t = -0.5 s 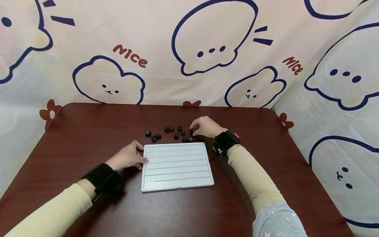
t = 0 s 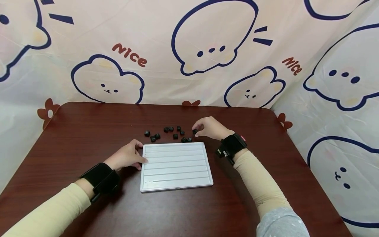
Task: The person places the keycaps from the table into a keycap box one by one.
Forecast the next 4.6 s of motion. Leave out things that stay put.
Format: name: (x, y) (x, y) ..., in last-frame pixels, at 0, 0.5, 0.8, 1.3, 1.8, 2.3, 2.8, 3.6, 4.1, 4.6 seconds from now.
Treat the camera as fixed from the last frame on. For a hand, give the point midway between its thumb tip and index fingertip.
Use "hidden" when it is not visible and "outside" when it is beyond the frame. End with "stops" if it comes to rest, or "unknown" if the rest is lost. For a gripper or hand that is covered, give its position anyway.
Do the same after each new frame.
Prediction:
black keycap: (195, 132) (188, 136) (184, 139) (179, 140) (172, 142) (167, 144) (160, 145) (152, 148) (149, 147) (148, 148)
right hand: (200, 133) (194, 139) (189, 140) (185, 142) (178, 145) (173, 145) (165, 147) (159, 149) (155, 149) (154, 149)

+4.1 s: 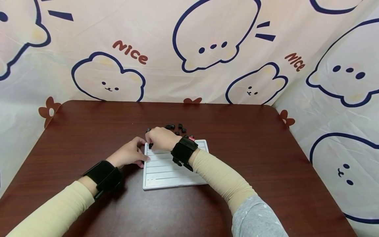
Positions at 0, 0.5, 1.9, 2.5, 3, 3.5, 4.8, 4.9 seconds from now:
right hand: (157, 147) (156, 147) (157, 148) (162, 146) (173, 136) (188, 127) (196, 135) (197, 135)

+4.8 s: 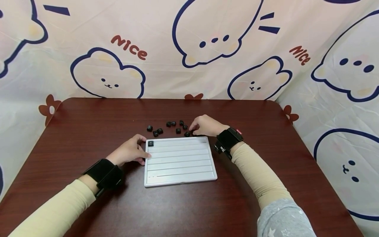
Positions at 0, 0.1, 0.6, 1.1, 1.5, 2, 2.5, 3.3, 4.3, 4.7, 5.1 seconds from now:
black keycap: (192, 133) (192, 133) (193, 131) (193, 132) (189, 133) (184, 134) (176, 136) (168, 138) (162, 140) (160, 142) (158, 143)
right hand: (198, 132) (198, 132) (198, 132) (198, 132) (195, 134) (189, 135) (182, 138) (173, 140) (167, 142) (165, 144) (164, 145)

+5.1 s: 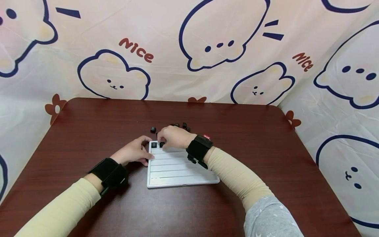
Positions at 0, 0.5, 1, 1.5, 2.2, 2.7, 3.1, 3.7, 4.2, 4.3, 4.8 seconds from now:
right hand: (167, 147) (167, 146) (166, 146) (166, 145) (167, 145) (167, 144) (175, 137) (195, 127) (194, 136) stops

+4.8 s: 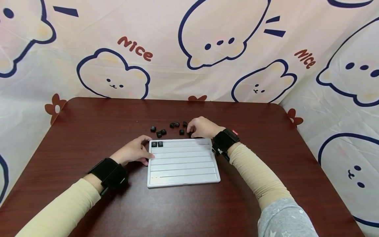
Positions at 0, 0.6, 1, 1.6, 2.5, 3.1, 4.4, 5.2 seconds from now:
black keycap: (191, 135) (191, 134) (191, 134) (188, 135) (179, 137) (177, 139) (171, 142) (167, 143)
right hand: (196, 136) (197, 136) (196, 135) (192, 137) (184, 140) (182, 142) (176, 145) (172, 145)

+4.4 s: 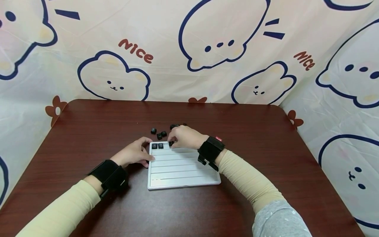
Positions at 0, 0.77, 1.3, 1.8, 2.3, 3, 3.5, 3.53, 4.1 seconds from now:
black keycap: (171, 144) (168, 145) (166, 146) (166, 146) (165, 145) (164, 145) (163, 144) (163, 144) hidden
right hand: (176, 146) (172, 147) (172, 148) (172, 147) (171, 146) (171, 146) (166, 146) stops

